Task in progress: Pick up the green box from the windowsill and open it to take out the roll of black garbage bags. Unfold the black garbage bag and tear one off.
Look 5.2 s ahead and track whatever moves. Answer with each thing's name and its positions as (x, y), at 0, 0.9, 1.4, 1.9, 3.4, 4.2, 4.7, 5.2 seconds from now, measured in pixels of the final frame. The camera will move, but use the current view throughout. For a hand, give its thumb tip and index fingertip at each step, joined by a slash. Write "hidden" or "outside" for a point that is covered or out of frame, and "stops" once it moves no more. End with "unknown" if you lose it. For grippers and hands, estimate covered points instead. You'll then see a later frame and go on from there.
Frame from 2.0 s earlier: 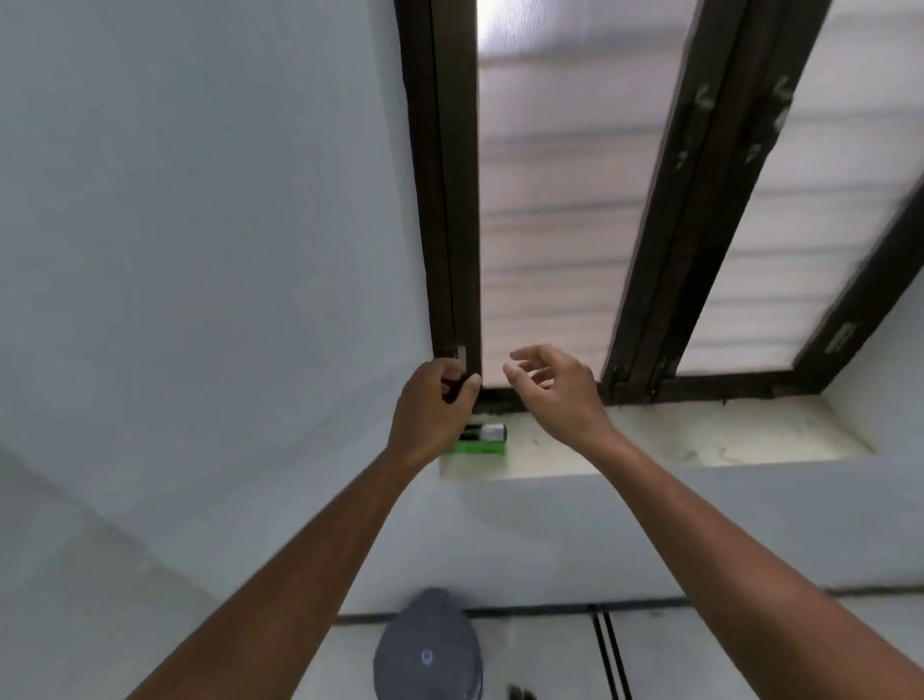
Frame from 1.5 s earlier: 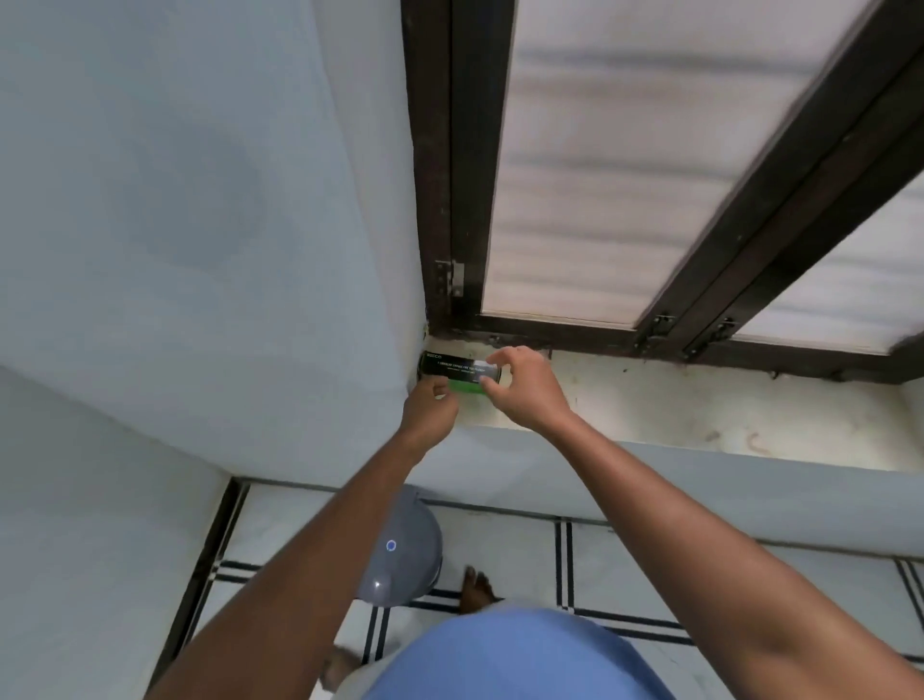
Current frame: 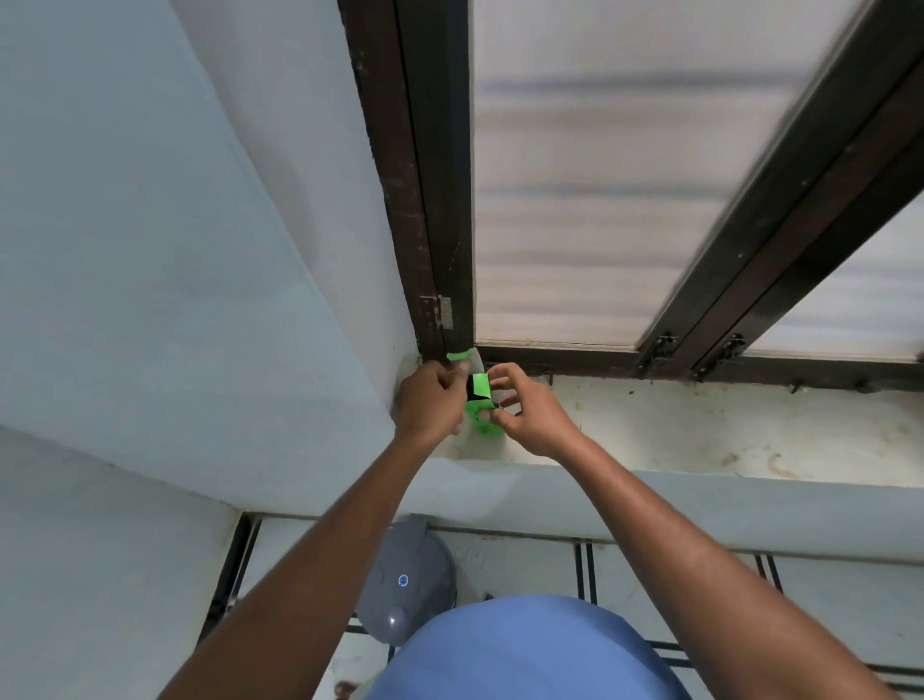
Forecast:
green cardboard box: (478, 395) (492, 413) (491, 407) (501, 404) hidden (463, 431) hidden hidden
roll of black garbage bags: hidden (485, 395) (492, 392) (483, 378) (461, 407) (401, 434) (404, 435) (450, 396)
left hand: (459, 358)/(454, 381) (469, 405)/(472, 392) (471, 391)/(464, 385) (496, 373)/(476, 375) (472, 376)/(478, 374) (398, 415)/(414, 409) (398, 400)/(426, 404) (454, 367)/(468, 365)
right hand: (484, 414)/(487, 376) (502, 379)/(495, 371) (488, 415)/(496, 381) (476, 412)/(494, 374) (524, 373)/(501, 386) (474, 493)/(436, 526) (499, 419)/(465, 420) (482, 414)/(455, 430)

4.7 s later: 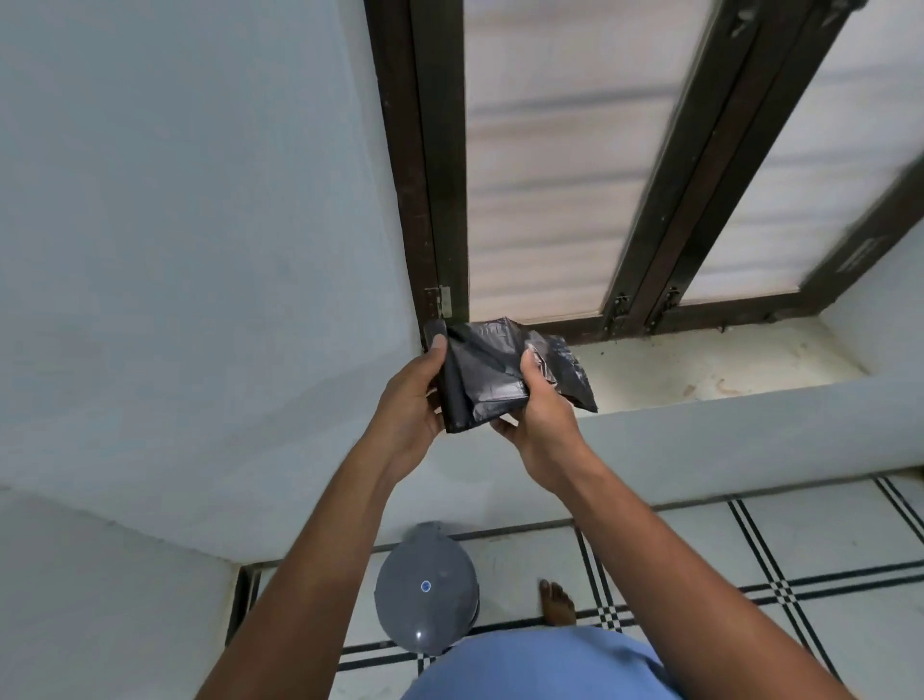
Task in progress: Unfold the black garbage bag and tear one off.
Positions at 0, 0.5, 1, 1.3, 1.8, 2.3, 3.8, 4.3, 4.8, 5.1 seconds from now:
roll of black garbage bags: (449, 378) (480, 342) (448, 348) (445, 354) (458, 357) (451, 367) (441, 368) (442, 370) (447, 370) (451, 372)
left hand: (445, 345)/(461, 353) (481, 317)/(487, 319) (477, 332)/(472, 329) (456, 333)/(460, 332) (458, 338)/(468, 345) (450, 345)/(452, 347) (440, 351)/(447, 348) (428, 357)/(450, 359) (430, 359)/(452, 360) (436, 355)/(455, 358)
right hand: (521, 350)/(493, 361) (510, 347)/(485, 374) (516, 353)/(505, 370) (514, 366)/(517, 386) (497, 372)/(498, 383) (511, 366)/(524, 381) (506, 376)/(513, 389) (519, 371)/(524, 383) (488, 388)/(499, 394) (491, 391)/(499, 403)

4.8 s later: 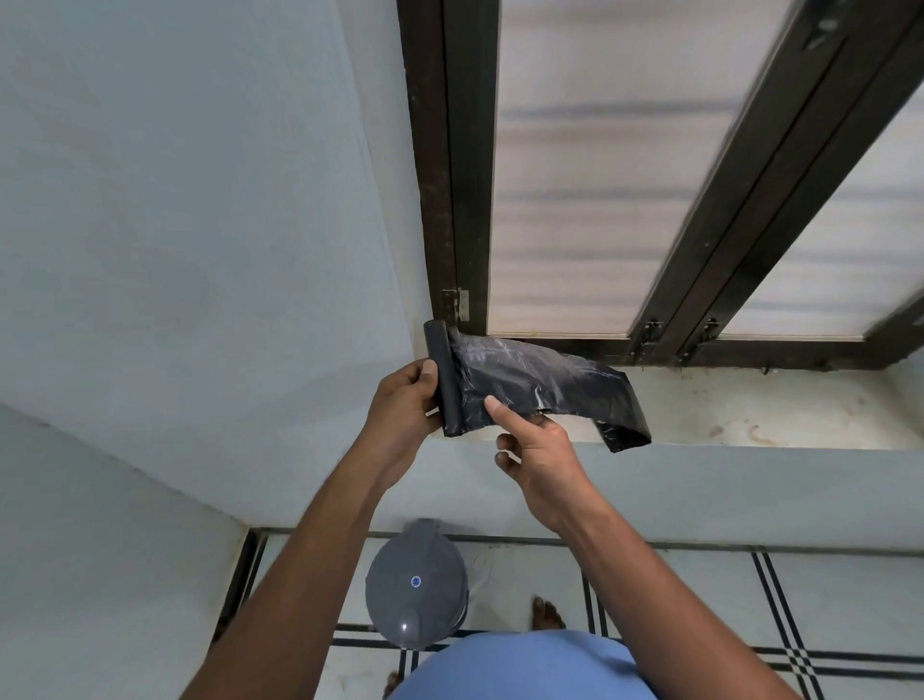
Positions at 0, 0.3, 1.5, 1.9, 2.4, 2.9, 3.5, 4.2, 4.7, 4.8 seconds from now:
roll of black garbage bags: (445, 378) (448, 381) (445, 393) (439, 393) (446, 402) (421, 385) (425, 368) (430, 373) (420, 369) (389, 383)
left hand: (429, 364)/(453, 368) (434, 361)/(456, 366) (447, 370)/(459, 378) (446, 353)/(456, 356) (455, 358)/(463, 360) (456, 328)/(459, 347) (451, 331)/(452, 356) (447, 347)/(450, 380) (431, 345)/(440, 368) (387, 341)/(396, 364)
right hand: (483, 403)/(495, 410) (485, 406)/(495, 420) (486, 338)/(494, 353) (494, 334)/(500, 344) (487, 337)/(490, 352) (479, 340)/(480, 352) (472, 336)/(474, 358) (473, 351)/(473, 367) (482, 343)/(487, 368) (520, 331)/(528, 362)

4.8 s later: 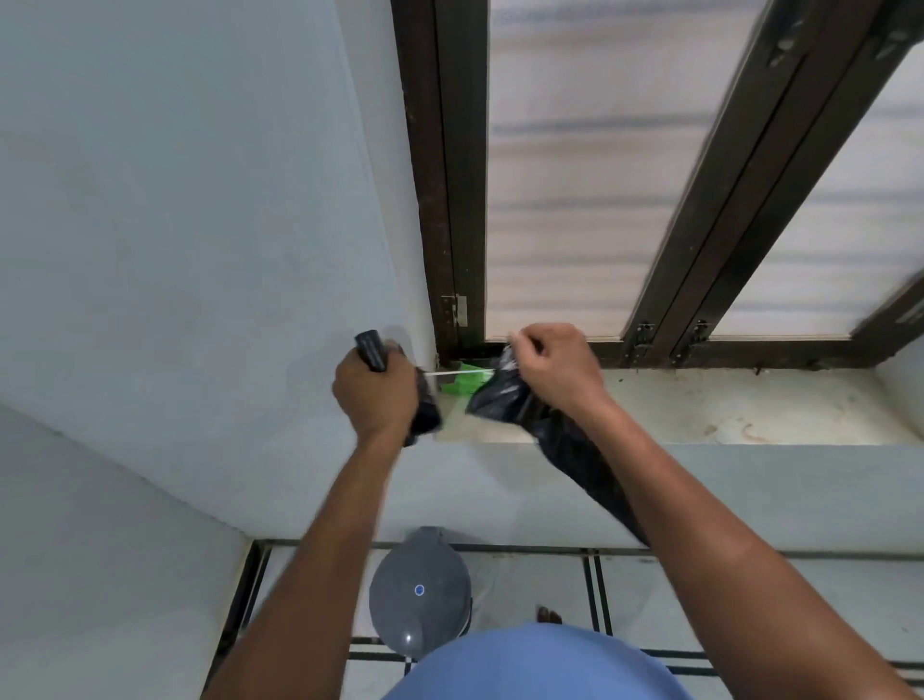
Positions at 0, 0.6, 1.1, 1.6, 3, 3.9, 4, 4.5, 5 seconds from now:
roll of black garbage bags: (390, 382) (370, 384) (380, 388) (407, 422) (443, 410) (419, 418) (423, 419) (438, 446) (444, 414)
single black garbage bag: (556, 426) (550, 419) (557, 439) (573, 409) (549, 417) (530, 460) (530, 461) (539, 445) (520, 436)
left hand: (388, 343)/(397, 364) (377, 330)/(379, 365) (396, 333)/(400, 365) (469, 381)/(470, 412) (449, 404)/(439, 411) (429, 353)/(449, 367) (430, 354)/(449, 371) (488, 386)/(482, 424) (476, 380)/(463, 426)
right hand: (515, 332)/(523, 361) (473, 380)/(516, 395) (475, 369)/(505, 386) (467, 344)/(526, 379) (469, 380)/(478, 407) (465, 345)/(524, 387) (465, 344)/(520, 388) (468, 337)/(526, 378) (488, 331)/(502, 386)

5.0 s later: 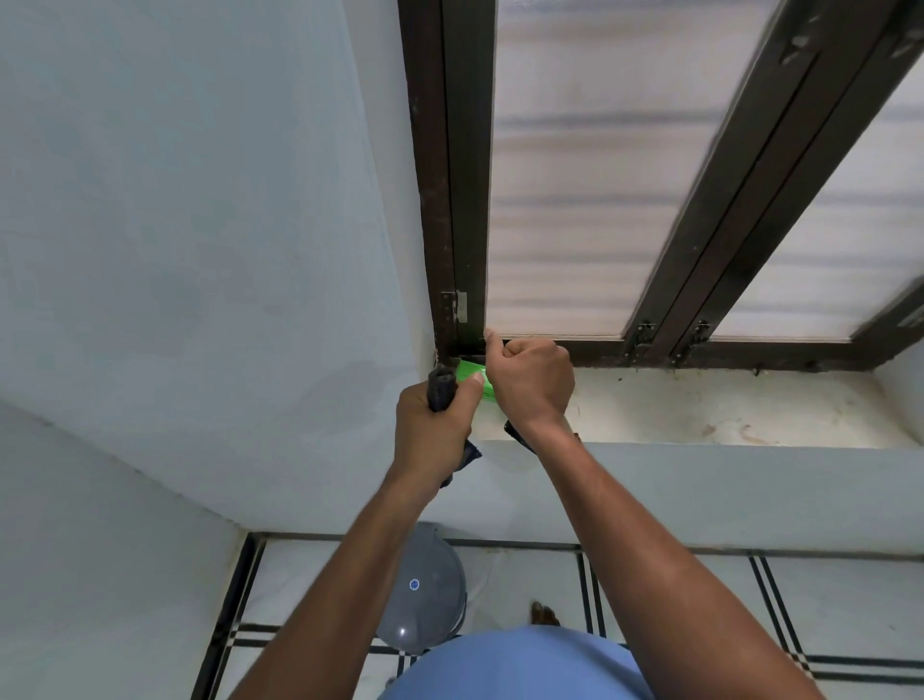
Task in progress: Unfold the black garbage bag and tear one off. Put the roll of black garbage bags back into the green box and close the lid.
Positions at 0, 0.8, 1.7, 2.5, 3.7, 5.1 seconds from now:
roll of black garbage bags: (443, 411) (481, 456) (498, 383) (513, 366) (506, 409) (514, 389)
single black garbage bag: (520, 434) (537, 386) (590, 418) (566, 398) (605, 408) (623, 392)
left hand: (477, 378)/(463, 424) (540, 412)/(514, 429) (549, 355)/(535, 368) (564, 337)/(549, 351) (527, 364)/(525, 380) (500, 334)/(512, 361)
right hand: (489, 328)/(502, 383) (559, 285)/(544, 293) (589, 343)/(600, 318) (606, 360)/(612, 370) (639, 394)/(642, 395) (518, 425)/(525, 389)

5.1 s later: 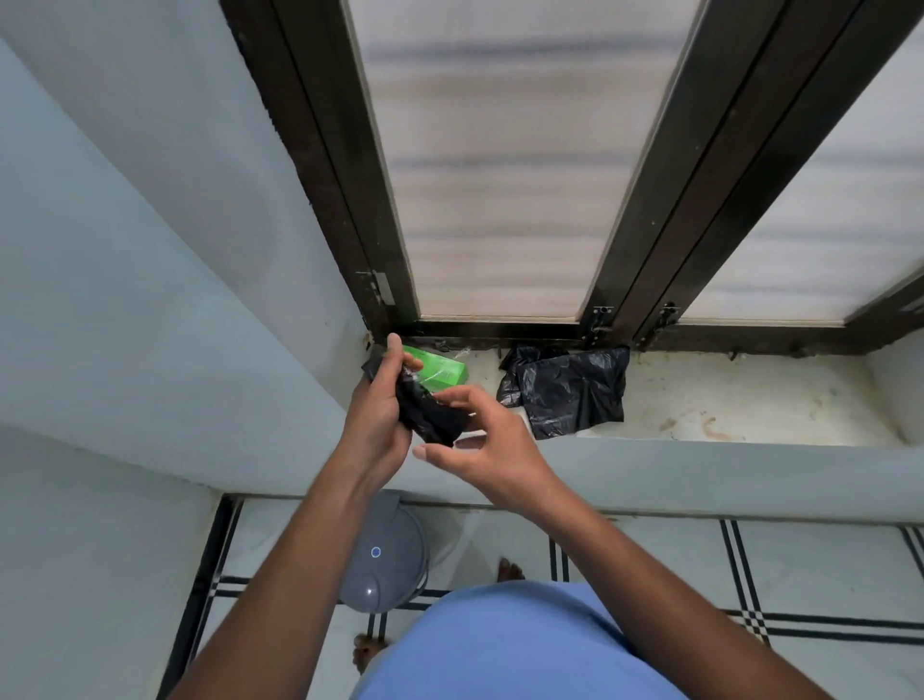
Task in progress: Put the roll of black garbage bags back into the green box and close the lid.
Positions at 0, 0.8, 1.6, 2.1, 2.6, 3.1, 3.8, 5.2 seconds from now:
green cardboard box: (437, 369) (437, 369) (437, 369) (437, 369) (414, 363) (406, 360) (428, 379) (429, 365)
roll of black garbage bags: (417, 403) (359, 422) (347, 435) (361, 456) (347, 463) (314, 474) (391, 355) (427, 338)
left hand: (402, 336)/(417, 368) (327, 409)/(344, 405) (319, 470)/(312, 439) (370, 438)/(365, 406) (357, 466)/(351, 477) (321, 434)/(333, 471) (388, 360)/(384, 341) (394, 353)/(402, 348)
right hand: (417, 447)/(434, 400) (396, 423)/(395, 409) (385, 416)/(411, 417) (389, 431)/(424, 400) (409, 378)/(426, 352) (407, 376)/(388, 320) (399, 387)/(414, 348) (428, 339)/(441, 339)

